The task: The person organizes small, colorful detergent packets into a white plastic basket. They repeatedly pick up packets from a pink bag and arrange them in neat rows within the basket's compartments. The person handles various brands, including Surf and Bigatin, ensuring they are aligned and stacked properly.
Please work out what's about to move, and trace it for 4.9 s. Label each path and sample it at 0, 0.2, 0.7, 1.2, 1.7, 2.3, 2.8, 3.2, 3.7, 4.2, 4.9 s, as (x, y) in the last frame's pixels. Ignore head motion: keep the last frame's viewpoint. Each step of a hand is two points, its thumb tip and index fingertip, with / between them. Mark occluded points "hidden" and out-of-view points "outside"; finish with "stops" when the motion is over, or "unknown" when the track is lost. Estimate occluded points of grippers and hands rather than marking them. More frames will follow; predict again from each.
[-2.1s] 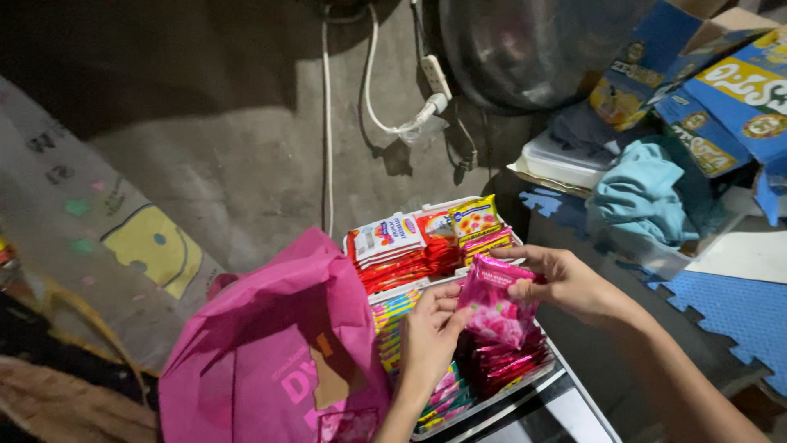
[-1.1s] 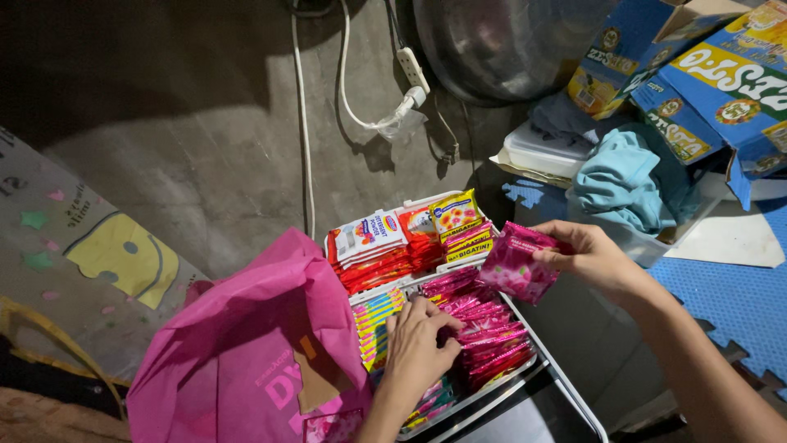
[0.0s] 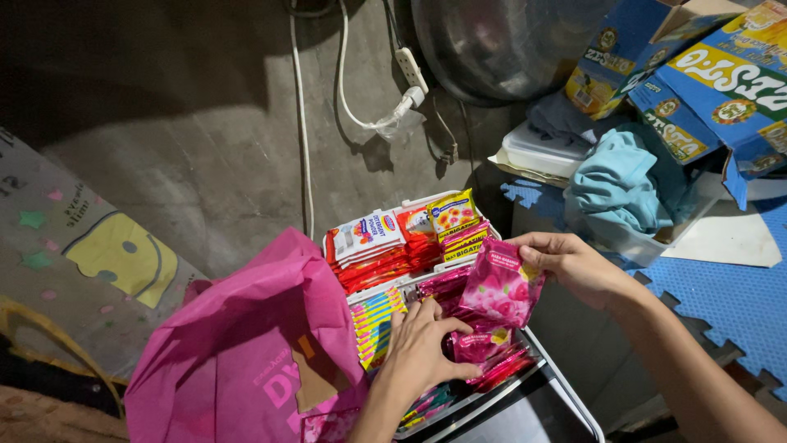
pink floral sachet bunch: (503, 284) (501, 283) (486, 335) (481, 349) hidden hidden hidden hidden hidden hidden hidden
red Tripid Pack 3X sachet: hidden hidden hidden hidden hidden hidden (483, 376) (483, 376) (483, 376) (481, 372) (514, 259)
left hand: (477, 378)/(466, 333) (478, 383)/(466, 331) (471, 368)/(455, 334) (464, 352)/(458, 346) (500, 387)/(485, 368) (491, 398)/(485, 359) (460, 385)/(462, 360) (453, 363)/(457, 354) (452, 360)/(458, 352) (459, 365)/(460, 352) (482, 363)/(477, 340)
right hand: (522, 251)/(500, 252) (521, 251)/(500, 251) (498, 316)/(486, 314) (491, 346)/(493, 336) (498, 347)/(485, 338) (502, 356)/(490, 344) (497, 350)/(491, 337) (520, 380)/(505, 369) (534, 381)/(506, 356) (504, 365)/(504, 353) (539, 248)/(541, 244)

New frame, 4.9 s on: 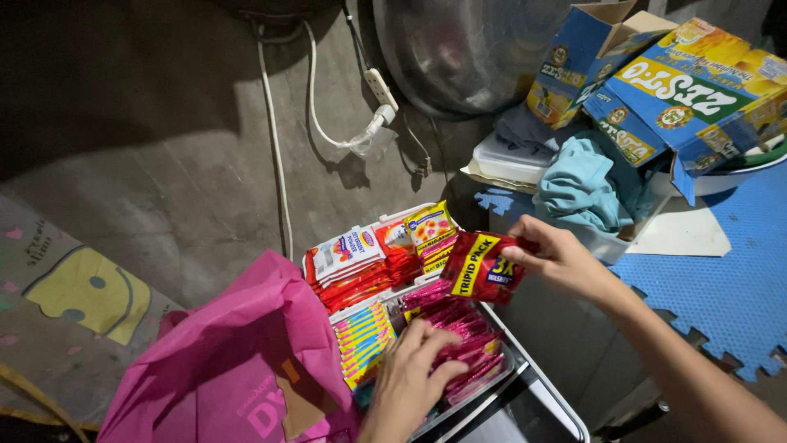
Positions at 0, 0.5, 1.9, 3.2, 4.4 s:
red Tripid Pack 3X sachet: (484, 267) (457, 287) (438, 227) (385, 258) (384, 273)
left hand: (461, 372)/(454, 350) (451, 361)/(438, 343) (425, 253)/(411, 228) (389, 438)/(384, 375) (378, 289)/(372, 283)
right hand: (507, 254)/(509, 251) (472, 272)/(468, 264) (447, 208)/(446, 209) (393, 238)/(397, 237) (385, 260)/(383, 252)

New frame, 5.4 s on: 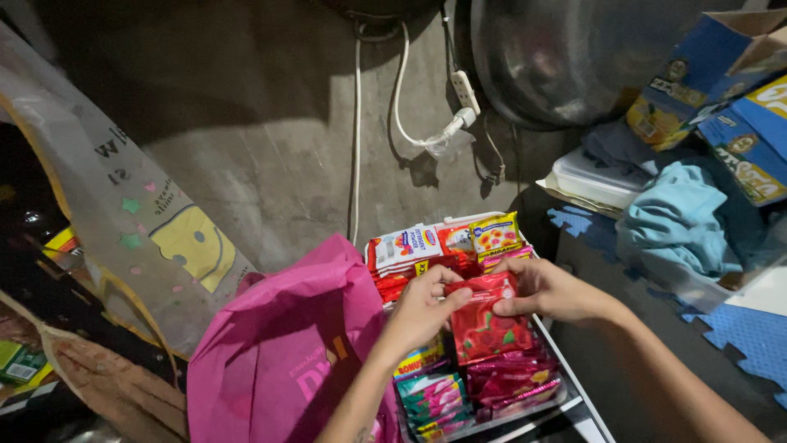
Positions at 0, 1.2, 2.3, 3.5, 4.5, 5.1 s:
red rose-print sachet: (488, 317) (508, 271) (438, 277) (439, 269) stops
pink floral sachet: hidden hidden hidden (523, 323) (566, 328) (524, 352)
left hand: (468, 292)/(461, 283) (495, 395)/(505, 392) (412, 272)/(412, 269) (500, 332)/(486, 314) (519, 399)/(514, 352) (476, 361)/(481, 339)
right hand: (499, 308)/(482, 287) (524, 267)/(522, 260) (454, 263)/(448, 261) (538, 307)/(536, 305) (586, 319)/(581, 324) (554, 341)/(550, 343)

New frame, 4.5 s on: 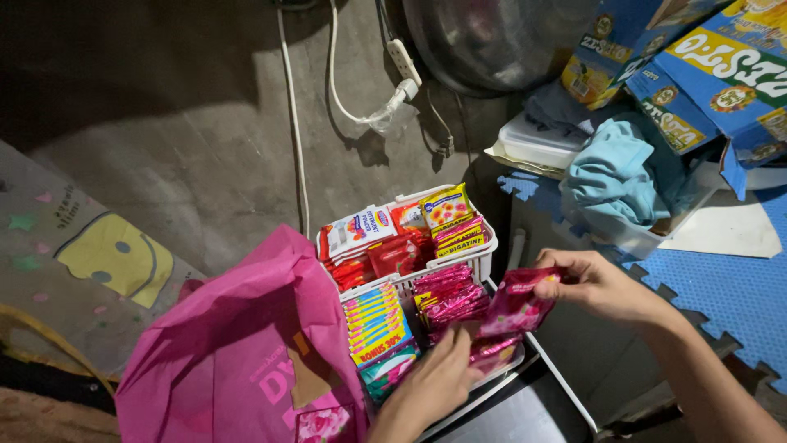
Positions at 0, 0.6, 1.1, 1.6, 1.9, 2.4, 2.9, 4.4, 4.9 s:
pink floral sachet: (521, 302) (483, 329) (479, 354) hidden hidden hidden hidden hidden hidden
pink sachet with yellow sun logo: hidden hidden hidden hidden hidden hidden (471, 319) (426, 295) (442, 318)
left hand: (482, 376)/(474, 330) (439, 344)/(441, 321) (471, 375)/(464, 362) (441, 359)/(442, 343) (452, 350)/(450, 344) (471, 344)/(465, 331) (452, 309)/(445, 302) (398, 289)/(387, 283) (413, 308)/(403, 303)
right hand: (538, 291)/(535, 296) (511, 314)/(508, 317) (501, 366)/(499, 356) (506, 345)/(500, 336) (514, 336)/(511, 328) (511, 393)/(488, 354) (502, 387)/(477, 366) (480, 337)/(483, 326) (500, 323)/(493, 311)

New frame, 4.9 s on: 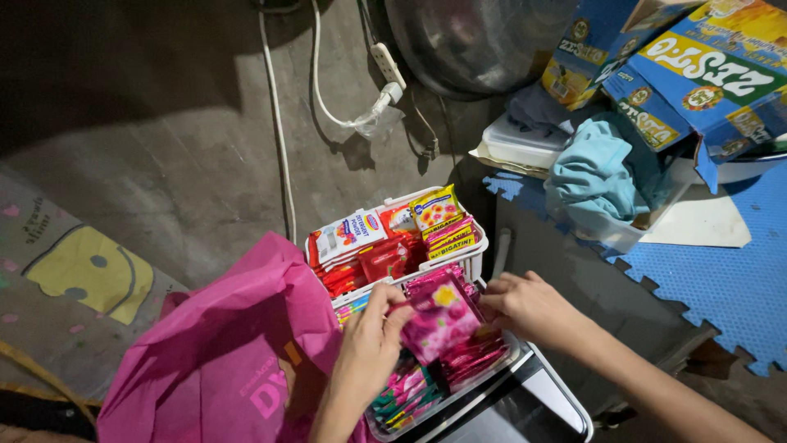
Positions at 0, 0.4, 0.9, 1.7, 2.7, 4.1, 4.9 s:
pink sachet with yellow sun logo: (438, 319) (483, 346) (485, 356) hidden hidden hidden hidden
pink sachet with yellow sun logo: hidden hidden hidden hidden hidden (416, 270) (425, 313)
left hand: (408, 310)/(399, 305) (462, 348)/(454, 339) (477, 376)/(485, 358) (439, 335)/(446, 319) (462, 328)/(460, 324) (391, 270)/(387, 270) (409, 305)/(417, 303)
right hand: (495, 322)/(488, 311) (501, 371)/(480, 313) (509, 362)/(507, 342) (466, 394)/(457, 378) (465, 385)/(455, 341) (483, 399)/(470, 358) (486, 324)/(481, 314)

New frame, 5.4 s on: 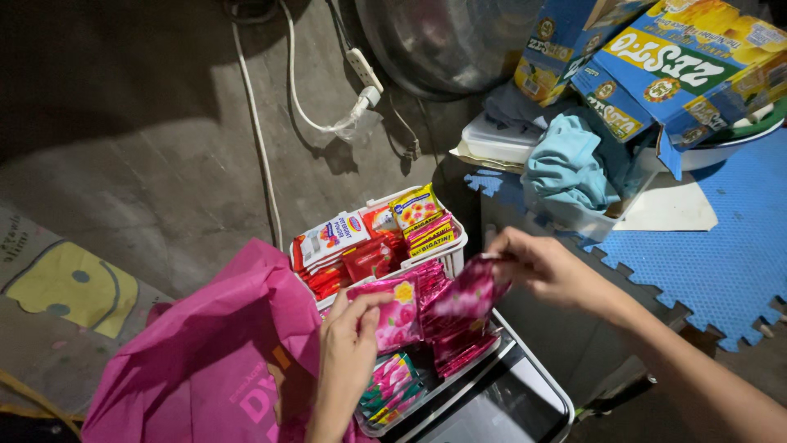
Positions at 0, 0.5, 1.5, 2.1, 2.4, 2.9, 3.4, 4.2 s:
pink sachet with yellow sun logo: (386, 313) (384, 306) (385, 305) (476, 334) (479, 340) (480, 343) (472, 350) hidden
dark pink floral sachet: (467, 293) (460, 354) hidden hidden hidden hidden hidden hidden
left hand: (375, 307)/(387, 295) (390, 305)/(383, 289) (388, 310)/(382, 292) (472, 348)/(475, 339) (475, 372)/(483, 354) (470, 374)/(478, 366) (463, 371)/(456, 346) (452, 333)/(454, 320)
right hand: (495, 278)/(487, 267) (485, 362)/(474, 354) (464, 359)/(467, 350) (504, 329)/(497, 318) (498, 346)/(501, 327) (499, 350)/(495, 331) (492, 347)/(490, 338) (498, 326)/(494, 321)

